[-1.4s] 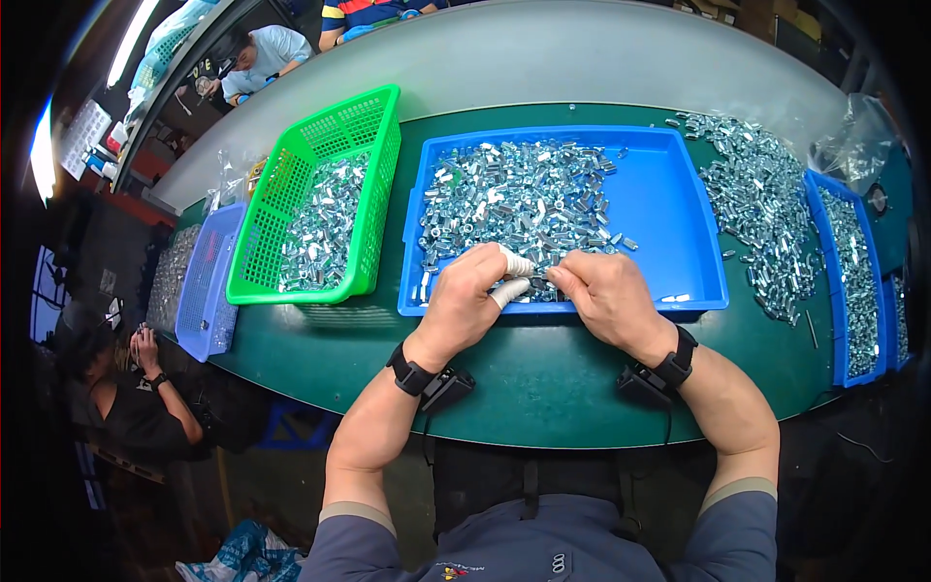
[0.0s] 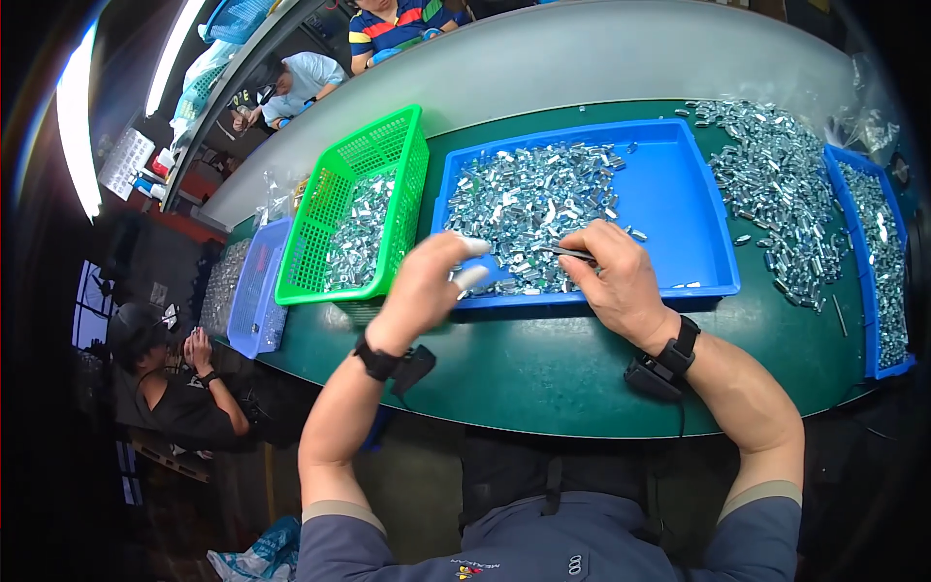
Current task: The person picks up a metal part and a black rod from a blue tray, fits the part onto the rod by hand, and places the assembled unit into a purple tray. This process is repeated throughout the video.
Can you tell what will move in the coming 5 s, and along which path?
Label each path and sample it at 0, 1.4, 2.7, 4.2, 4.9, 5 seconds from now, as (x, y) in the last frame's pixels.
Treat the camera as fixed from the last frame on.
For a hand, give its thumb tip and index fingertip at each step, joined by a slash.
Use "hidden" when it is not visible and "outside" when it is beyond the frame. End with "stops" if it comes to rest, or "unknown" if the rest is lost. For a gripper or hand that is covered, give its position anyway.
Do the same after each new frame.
thin black rod: (570, 253) (557, 270) (564, 251) (557, 266) stops
left hand: (481, 272)/(483, 247) (525, 283)/(522, 269) (358, 230)/(351, 215) (538, 276)/(537, 261) stops
right hand: (567, 260)/(571, 250) (552, 276)/(563, 272) (560, 256)/(565, 248) (568, 263)/(568, 259) (565, 270)/(576, 272) (564, 265)/(573, 269)

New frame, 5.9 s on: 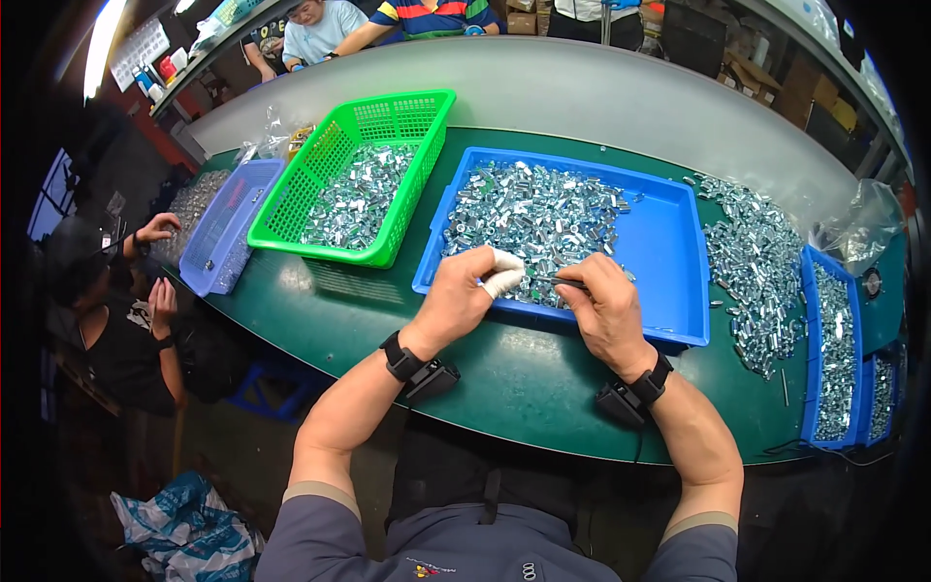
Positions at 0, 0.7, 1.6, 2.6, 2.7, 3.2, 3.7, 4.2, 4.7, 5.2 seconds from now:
thin black rod: (567, 282) (563, 279) (545, 285) (543, 285) (542, 285) (546, 285) (563, 282) (560, 287) (545, 282) (545, 278)
left hand: (518, 281)/(519, 268) (464, 278)/(467, 264) (519, 294)/(518, 279) (526, 297)/(527, 282) (530, 299)/(530, 283) (516, 291)/(522, 279) (399, 221)/(400, 206) (475, 281)/(479, 269) (510, 271)/(511, 258) (517, 279)/(516, 268)

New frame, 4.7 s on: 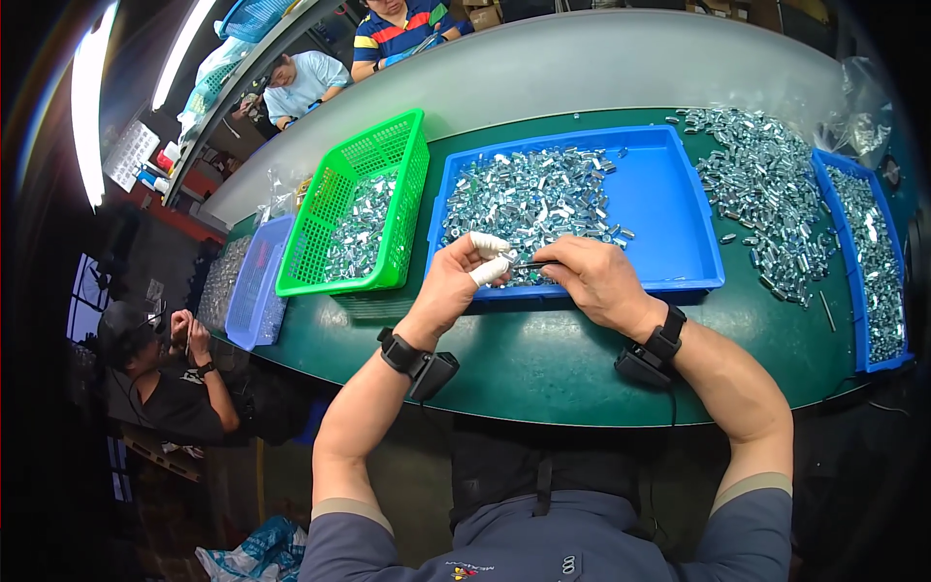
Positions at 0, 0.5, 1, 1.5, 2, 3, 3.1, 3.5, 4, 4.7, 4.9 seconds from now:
thin black rod: (538, 263) (538, 259) (539, 264) (536, 260) (555, 251) (535, 265) (535, 265) (536, 266) (536, 269) (556, 254) (555, 256)
left hand: (506, 261)/(505, 249) (515, 267)/(512, 256) (520, 272)/(516, 259) (513, 267)/(512, 258) (382, 232)/(375, 214) (518, 277)/(511, 265) (520, 277)/(513, 266) (522, 278)/(514, 268) (524, 281)/(519, 271) (444, 258)/(442, 243) (498, 280)/(493, 271)
right hand: (546, 273)/(541, 260) (547, 263)/(553, 259) (544, 258)/(555, 260) (547, 262)/(554, 256) (555, 255)/(558, 247) (544, 267)/(545, 261) (543, 266)/(547, 261) (542, 268)/(551, 262) (544, 270)/(555, 266) (551, 261)/(557, 253) (549, 262)/(555, 254)

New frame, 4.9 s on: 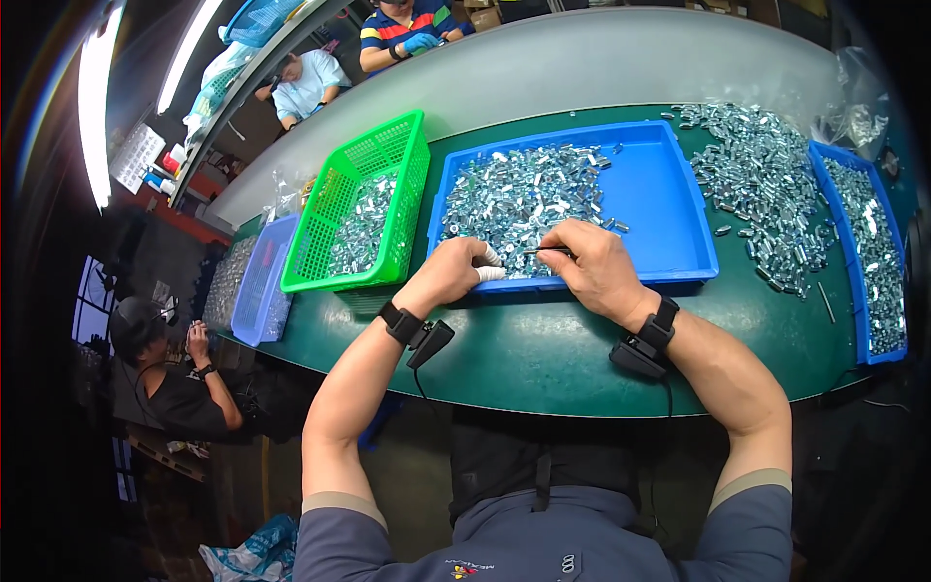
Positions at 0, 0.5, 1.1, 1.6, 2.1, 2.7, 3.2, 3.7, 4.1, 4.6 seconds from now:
thin black rod: (551, 249) (541, 253) (532, 248) (530, 255) (533, 258) (533, 257) (553, 246) (558, 245) (552, 248) (543, 240)
small silver metal part: hidden (499, 240) (512, 248) (518, 255) (525, 258) (523, 258) hidden hidden hidden hidden
left hand: (498, 274)/(492, 265) (497, 246)/(496, 240) (506, 252)/(508, 242) (513, 261)/(514, 250) (517, 264)/(517, 254) (518, 262)/(519, 253) (475, 232)/(477, 238) (442, 253)/(439, 239) (463, 253)/(463, 243) (509, 230)/(514, 222)

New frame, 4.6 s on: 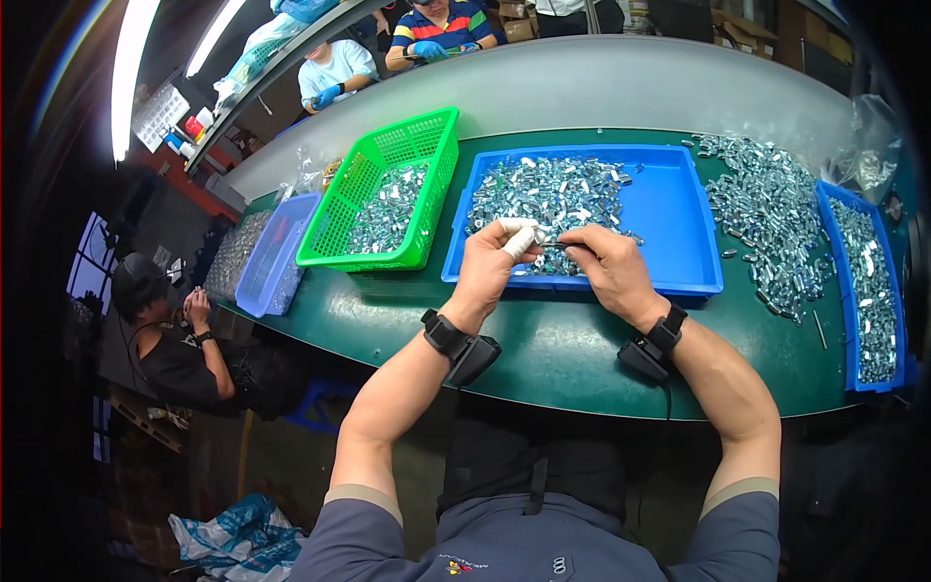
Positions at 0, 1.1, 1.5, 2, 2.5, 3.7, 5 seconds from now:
thin black rod: (561, 244) (568, 249) (585, 238) (587, 243) (584, 249) (565, 261) (587, 244)
small silver metal part: (538, 237) (556, 246) hidden hidden hidden hidden hidden
small silver metal part: hidden hidden hidden hidden hidden (556, 263) (458, 209)
left hand: (529, 232)/(535, 226) (551, 247)/(551, 244) (472, 206)/(470, 200) (477, 262)/(473, 257) (473, 267)/(483, 258) (549, 272)/(546, 261) (454, 219)/(451, 207)
right hand: (571, 252)/(565, 240) (573, 249)/(579, 251) (578, 241)/(582, 235) (577, 248)/(582, 243) (574, 253)/(579, 248) (573, 261)/(574, 256) (579, 247)/(584, 242)

